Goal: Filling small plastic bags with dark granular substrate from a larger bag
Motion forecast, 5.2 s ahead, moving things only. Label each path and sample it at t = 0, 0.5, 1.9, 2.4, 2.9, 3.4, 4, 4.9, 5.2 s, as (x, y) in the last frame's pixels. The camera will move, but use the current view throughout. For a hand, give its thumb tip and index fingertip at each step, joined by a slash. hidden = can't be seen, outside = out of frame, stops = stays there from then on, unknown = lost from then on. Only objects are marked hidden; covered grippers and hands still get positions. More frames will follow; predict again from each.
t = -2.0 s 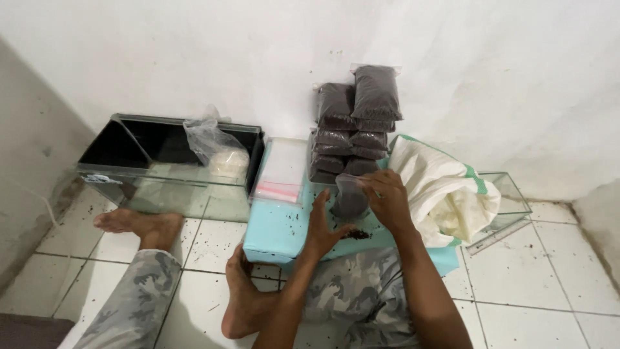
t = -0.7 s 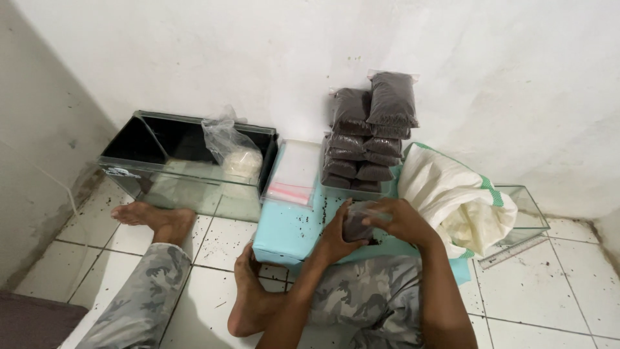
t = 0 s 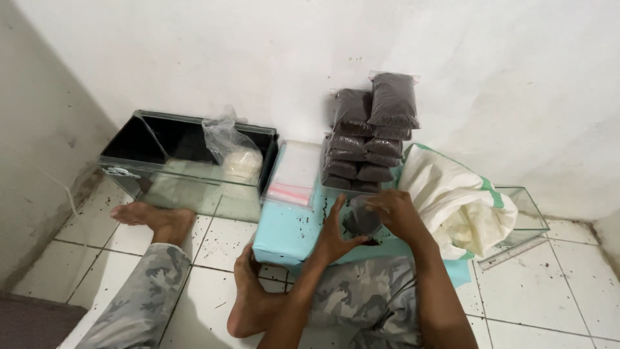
left hand: (369, 236)/(340, 194) (368, 239)/(354, 204) (367, 242)/(353, 208) (369, 242)/(342, 196) (367, 243)/(354, 202) (365, 237)/(338, 196) stops
right hand: (371, 203)/(362, 201) (362, 206)/(362, 207) (360, 214)/(367, 218) (363, 210)/(360, 208) (360, 217)/(362, 223) (361, 202)/(360, 200) (355, 211)/(360, 223) (366, 202)/(366, 201) (362, 201)/(362, 201)

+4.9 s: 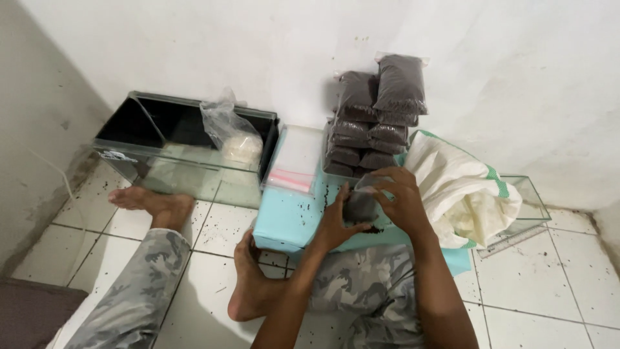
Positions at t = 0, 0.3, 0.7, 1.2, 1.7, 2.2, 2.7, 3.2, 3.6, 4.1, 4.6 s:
small clear zip bag partly filled with dark substrate: (360, 203) (357, 203) (357, 207) (358, 201) (356, 208) (362, 206) (361, 182) (364, 192) (366, 202) (360, 190) (356, 196)
left hand: (373, 226)/(345, 183) (365, 221)/(342, 184) (368, 225)/(341, 182) (364, 222)/(335, 181) (373, 229)/(346, 193) (362, 201)/(358, 204) (351, 190)/(347, 191) (369, 191)/(367, 171) (374, 226)/(362, 174) (371, 218)/(351, 183) (367, 210)/(354, 192)
right hand: (369, 190)/(369, 190) (365, 189)/(365, 189) (361, 203)/(353, 195) (367, 186)/(367, 182) (358, 201)/(361, 199) (370, 183)/(374, 186) (366, 201)/(366, 206) (363, 193)/(360, 195) (370, 180)/(370, 182) (375, 180)/(376, 178) (361, 170)/(362, 176)

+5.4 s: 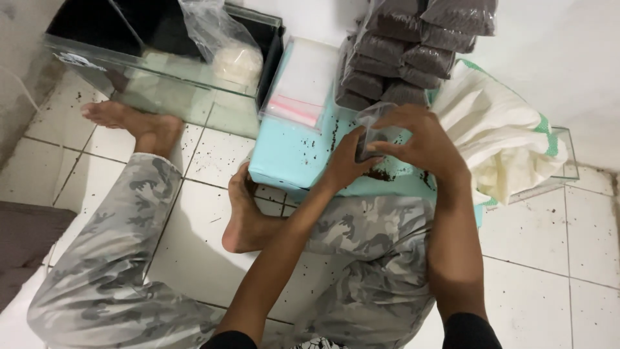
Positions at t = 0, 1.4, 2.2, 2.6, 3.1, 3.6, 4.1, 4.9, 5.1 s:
small clear zip bag partly filled with dark substrate: (373, 136) (384, 138) (382, 142) (379, 143) (349, 117) (352, 119) (358, 129) (369, 136) (367, 134)
left hand: (383, 155)/(366, 122) (394, 165)/(371, 118) (389, 164)/(370, 126) (395, 164)/(373, 126) (369, 136)/(341, 110) (368, 138)/(341, 113) (367, 150)/(343, 119) (381, 155)/(360, 113) (378, 154)/(359, 120)
right hand: (368, 145)/(368, 126) (381, 146)/(390, 126) (436, 100)/(421, 105) (430, 105)/(416, 106) (382, 163)/(407, 171) (359, 174)/(383, 181) (383, 158)/(390, 167) (395, 116)/(385, 114) (387, 115)/(386, 113)

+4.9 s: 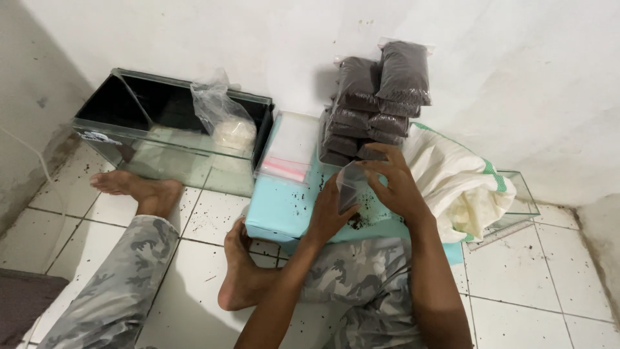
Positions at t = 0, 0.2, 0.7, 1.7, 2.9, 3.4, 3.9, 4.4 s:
small clear zip bag partly filled with dark substrate: (349, 188) (347, 186) (326, 176) (323, 175) (353, 183) (359, 178) (374, 177) (386, 184)
left hand: (361, 204)/(341, 170) (359, 204)/(340, 176) (333, 186)/(305, 164) (333, 184)/(305, 166) (356, 206)/(342, 173) (359, 210)/(336, 172) (367, 218)/(332, 171) (370, 227)/(337, 173)
right hand: (366, 170)/(359, 169) (361, 170)/(360, 169) (387, 175)/(377, 172) (356, 229)/(344, 222) (367, 173)/(355, 169) (383, 165)/(380, 169) (387, 164)/(395, 175) (405, 176)/(403, 175)

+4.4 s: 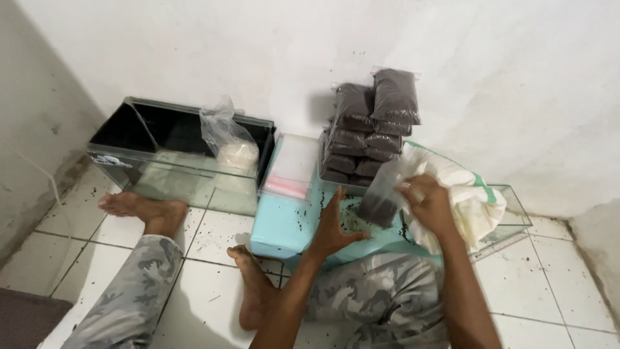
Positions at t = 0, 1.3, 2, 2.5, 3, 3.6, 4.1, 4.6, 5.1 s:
small clear zip bag partly filled with dark substrate: (383, 197) (368, 221) (373, 220) (374, 224) (371, 225) (355, 198) (349, 202) (345, 206) (341, 193)
left hand: (370, 237)/(337, 188) (374, 243)/(359, 216) (373, 241)/(355, 220) (378, 239)/(360, 212) (348, 248)/(352, 218) (369, 218)/(355, 183) (344, 220)/(341, 197) (345, 218)/(339, 193) (343, 204)/(333, 189)
right hand: (400, 188)/(398, 188) (381, 221)/(378, 220) (386, 215)/(389, 218) (397, 217)/(391, 217) (393, 216)/(385, 215) (381, 182)/(373, 185) (381, 178)/(365, 178) (352, 213)/(339, 195) (345, 210)/(351, 201)

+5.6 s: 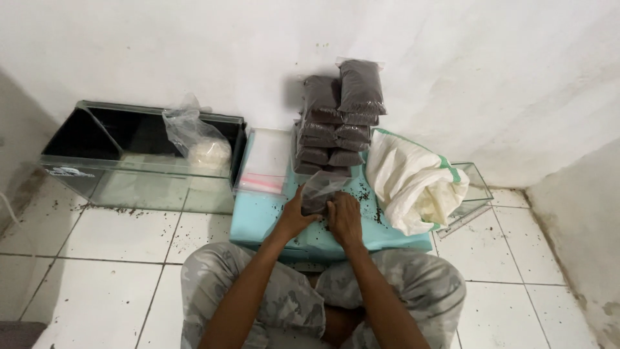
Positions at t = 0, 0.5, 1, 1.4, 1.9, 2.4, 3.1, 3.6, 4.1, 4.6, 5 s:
small clear zip bag partly filled with dark substrate: (320, 194) (327, 200) (324, 202) (315, 195) (311, 197) (311, 192) (316, 192) (315, 187) (312, 186) (315, 187) (306, 180)
left hand: (323, 216)/(308, 183) (328, 219)/(324, 189) (320, 210)/(321, 190) (318, 212)/(306, 182) (312, 208)/(307, 180) (315, 204)/(306, 179) (319, 204)/(312, 184) (317, 200)/(309, 181) (315, 199)/(304, 180) (316, 201)/(308, 181) (308, 197)/(300, 176)
right hand: (327, 202)/(333, 202) (343, 203)/(336, 196) (349, 205)/(344, 200) (333, 207)/(339, 195) (325, 205)/(328, 189) (322, 211)/(320, 211) (319, 230)/(315, 214) (321, 229)/(339, 207) (323, 214)/(334, 197) (321, 216)/(322, 202) (311, 206)/(316, 192)

